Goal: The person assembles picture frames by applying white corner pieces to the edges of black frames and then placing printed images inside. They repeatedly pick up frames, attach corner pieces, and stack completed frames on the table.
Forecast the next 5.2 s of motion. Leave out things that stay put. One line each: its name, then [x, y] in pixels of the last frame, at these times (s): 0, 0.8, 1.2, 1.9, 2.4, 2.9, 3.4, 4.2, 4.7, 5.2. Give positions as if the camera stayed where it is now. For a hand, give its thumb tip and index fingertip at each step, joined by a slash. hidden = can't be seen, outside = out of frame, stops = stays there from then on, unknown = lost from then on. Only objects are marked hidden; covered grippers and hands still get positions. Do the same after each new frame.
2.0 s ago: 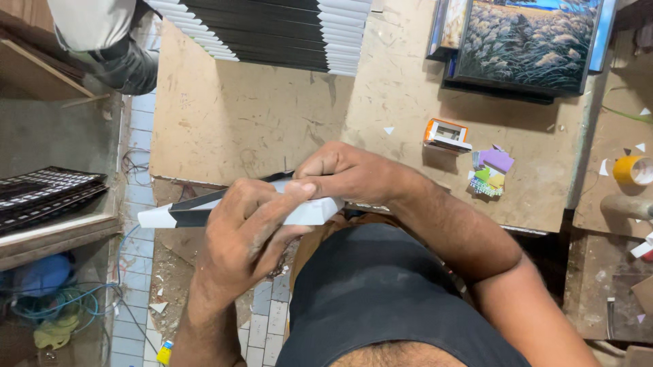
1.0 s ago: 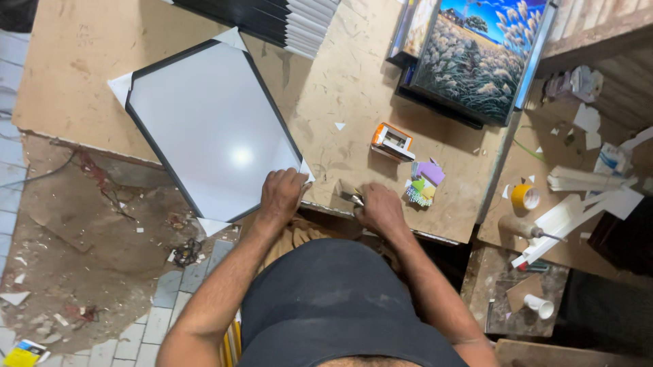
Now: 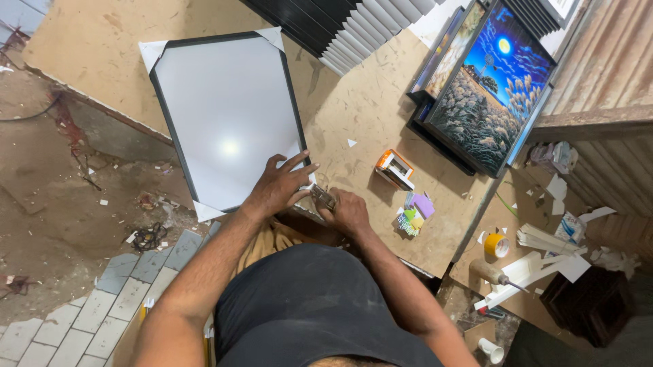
framed palm beach picture: [227, 120] [241, 126] [301, 26] outside outside outside stops
framed moonlit windmill picture: [492, 87] [492, 87] [492, 87] [492, 87] [492, 87] [492, 87] [496, 88] [389, 187] [266, 183] [289, 184]
staple gun with yellow handle: [323, 198] [351, 195] [353, 199] [358, 205] stops
white card corner piece: [307, 183] [328, 123] outside hidden hidden hidden hidden hidden hidden hidden
left hand: [313, 195]/[318, 174] [194, 204]/[182, 168] outside outside outside outside [250, 135]/[248, 98] [328, 122]/[338, 112] [232, 157]/[230, 122] [278, 200]/[285, 165]
right hand: [312, 199]/[327, 198] [346, 189]/[358, 180] [414, 166]/[409, 140] outside [463, 21]/[468, 28] outside [478, 97]/[454, 98] [462, 295]/[461, 273] [415, 240]/[445, 222] [421, 230]/[424, 220]

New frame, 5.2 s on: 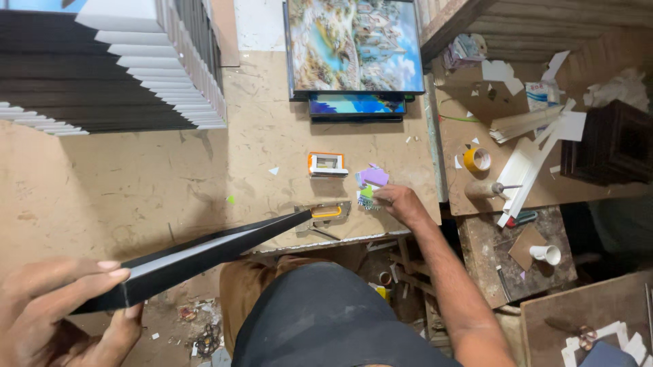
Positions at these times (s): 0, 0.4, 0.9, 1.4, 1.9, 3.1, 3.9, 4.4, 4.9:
framed moonlit windmill picture: [194, 257] [148, 249] [114, 263] [111, 275] [104, 292] [147, 229] [148, 231] [146, 229] [130, 292]
staple gun with yellow handle: [324, 213] [324, 213] [324, 213] [324, 213] [324, 213] [301, 226] [257, 235] [305, 227] [305, 227]
white card corner piece: [371, 191] [332, 174] [204, 233] [170, 247] [210, 302] [246, 225] [242, 229] [256, 228] [253, 204]
left hand: [135, 295]/[108, 272] [196, 245]/[171, 216] [185, 253]/[139, 218] [180, 274]/[156, 269] [200, 331]/[179, 311] [255, 234]/[248, 229] [253, 237]/[247, 231] [178, 309]/[183, 305] [110, 360]/[91, 351]
right hand: [375, 202]/[371, 192] [369, 181]/[367, 173] [244, 230]/[247, 212] [231, 247]/[233, 232] [211, 287]/[216, 288] [298, 230]/[310, 224] [260, 240]/[273, 230] [334, 217]/[346, 200] [370, 218]/[373, 207]

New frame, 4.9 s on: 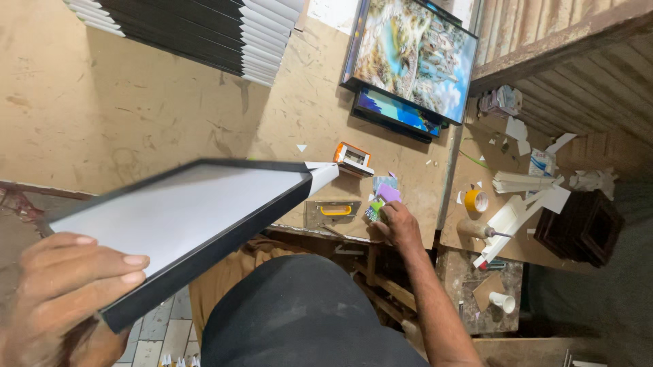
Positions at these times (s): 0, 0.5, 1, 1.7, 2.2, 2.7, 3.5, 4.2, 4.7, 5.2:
framed moonlit windmill picture: [184, 224] [181, 213] [147, 211] [142, 206] [197, 204] [187, 187] [187, 176] [187, 174] [173, 178] [201, 234]
staple gun with yellow handle: [333, 212] [333, 212] [333, 212] [333, 212] [329, 212] [325, 212] [307, 207] [311, 215] [341, 217] [341, 217]
white card corner piece: [322, 175] [331, 193] hidden hidden hidden [303, 126] [250, 102] [250, 100] [254, 101] hidden
white card corner piece: [380, 204] [397, 188] [323, 201] [272, 191] [315, 235] [303, 191] [288, 195] [287, 195] [291, 197] [338, 186]
left hand: [132, 290]/[122, 274] [216, 223]/[193, 193] [279, 246]/[243, 187] [272, 229]/[256, 212] [313, 259]/[313, 210] [298, 217]/[296, 189] [292, 209]/[291, 198] [279, 215]/[276, 194] [121, 271]/[118, 265] [171, 302]/[184, 268]
right hand: [376, 223]/[382, 214] [408, 193]/[414, 197] [336, 201]/[354, 196] [318, 207]/[336, 191] [309, 205]/[327, 228] [318, 216]/[328, 201] [310, 217]/[316, 213] [300, 218]/[322, 215] [383, 222]/[396, 203] [400, 211]/[400, 206]

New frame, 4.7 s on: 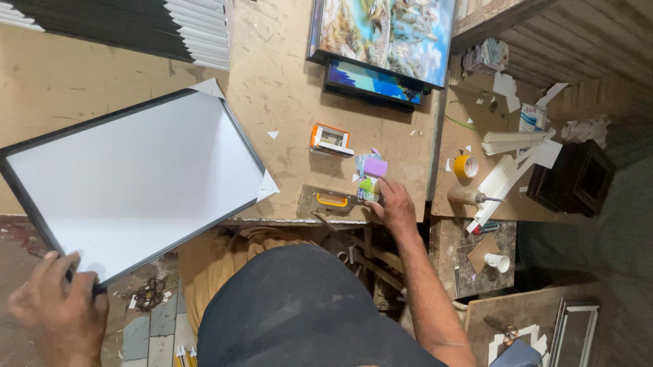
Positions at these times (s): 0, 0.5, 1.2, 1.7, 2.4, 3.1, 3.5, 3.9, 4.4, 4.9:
framed moonlit windmill picture: [133, 183] [143, 259] [47, 266] [34, 275] [76, 286] [117, 183] [122, 169] [123, 168] [122, 172] [123, 175]
staple gun with yellow handle: [329, 201] [329, 201] [329, 201] [329, 201] [320, 201] [312, 201] [291, 197] [265, 198] stops
white card corner piece: [209, 88] hidden hidden hidden hidden outside outside outside outside outside
white card corner piece: [267, 187] [296, 182] hidden hidden hidden [121, 64] [118, 61] [117, 62] [114, 61] [110, 62]
white card corner piece: hidden [374, 182] [250, 177] [186, 231] [226, 286] [237, 201] [240, 189] stops
left hand: [91, 289]/[86, 285] [119, 338]/[123, 302] [229, 248]/[149, 188] [203, 248]/[141, 256] [234, 314]/[213, 265] [245, 215]/[235, 204] [247, 202]/[241, 193] stops
right hand: [366, 202]/[378, 181] [382, 189]/[382, 184] [285, 195]/[297, 178] [245, 214]/[250, 202] [212, 252]/[237, 272] [312, 224]/[319, 198] [289, 207]/[299, 197] [265, 209]/[274, 197] [247, 207]/[266, 199] [251, 209]/[265, 199]

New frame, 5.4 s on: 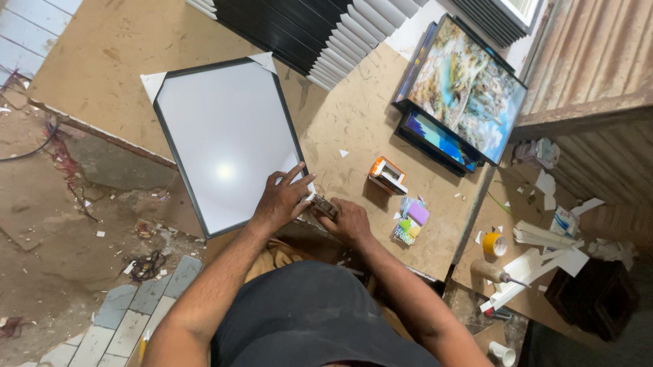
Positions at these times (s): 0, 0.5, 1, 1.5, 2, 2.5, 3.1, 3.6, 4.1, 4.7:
framed moonlit windmill picture: [231, 146] [228, 145] [226, 147] [245, 196] [250, 151] [230, 128] [240, 143] [222, 150] [209, 144] [203, 134]
staple gun with yellow handle: [324, 207] [322, 205] [362, 218] [362, 218] [362, 218] [362, 218] [362, 218] [362, 218] [362, 218] [339, 213]
white card corner piece: [153, 85] [150, 86] [154, 81] [151, 136] [82, 87] [67, 60] [88, 81] [104, 84] [20, 111] [132, 191]
white card corner piece: [264, 61] [264, 62] [269, 65] hidden hidden hidden hidden hidden hidden [111, 69]
white card corner piece: [308, 193] [307, 192] [308, 199] [390, 218] [393, 186] hidden hidden hidden [366, 134] [280, 76]
white card corner piece: hidden hidden hidden [410, 226] [455, 197] [347, 153] [316, 149] [313, 200] [296, 163] [293, 172]
left hand: [313, 202]/[310, 193] [313, 206]/[311, 196] [197, 232]/[205, 228] [197, 252]/[213, 227] [268, 167]/[263, 120] [329, 181]/[324, 101] [320, 178]/[300, 157] [309, 226]/[298, 173] [290, 193]/[295, 151] [298, 184]/[296, 176]
right hand: [311, 212]/[324, 205] [318, 216]/[328, 205] [381, 226]/[400, 217] [405, 235]/[411, 225] [468, 213]/[467, 216] [375, 182]/[399, 168] [366, 182]/[376, 174] [327, 182]/[324, 192] [373, 182]/[380, 188] [337, 225]/[346, 216]

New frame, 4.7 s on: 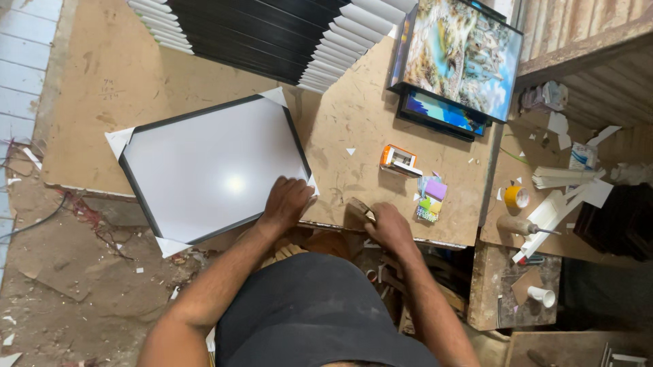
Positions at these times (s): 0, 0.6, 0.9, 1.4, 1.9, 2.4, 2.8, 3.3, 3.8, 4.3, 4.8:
framed moonlit windmill picture: [216, 171] [213, 171] [214, 172] [213, 174] [216, 189] outside outside outside outside stops
framed cottage picture: [461, 56] [461, 56] [461, 56] [461, 56] [461, 56] [461, 56] [461, 56] [461, 56] [461, 56] [479, 51] [463, 124]
staple gun with yellow handle: [362, 211] [326, 199] [326, 200] [354, 196] [363, 195] stops
white card corner piece: [171, 247] [170, 245] [170, 246] [155, 252] [131, 133] outside hidden hidden hidden hidden hidden
white card corner piece: [118, 140] [117, 141] [117, 140] [110, 137] outside outside outside outside hidden hidden hidden
white card corner piece: [274, 96] [274, 96] [274, 96] [272, 96] [335, 64] outside outside outside outside stops
white card corner piece: [311, 187] [308, 188] [308, 189] [309, 191] [349, 166] hidden outside outside hidden hidden hidden
left hand: [318, 197]/[316, 190] [315, 197]/[318, 179] [316, 197]/[318, 178] [279, 211]/[276, 204] [177, 218]/[93, 177] unknown
right hand: [363, 223]/[370, 212] [323, 209]/[333, 203] [316, 207]/[326, 199] [344, 198]/[360, 182] [352, 184]/[362, 158] outside outside outside [415, 70]/[409, 70] [461, 45]/[432, 48] [470, 171]/[464, 162]

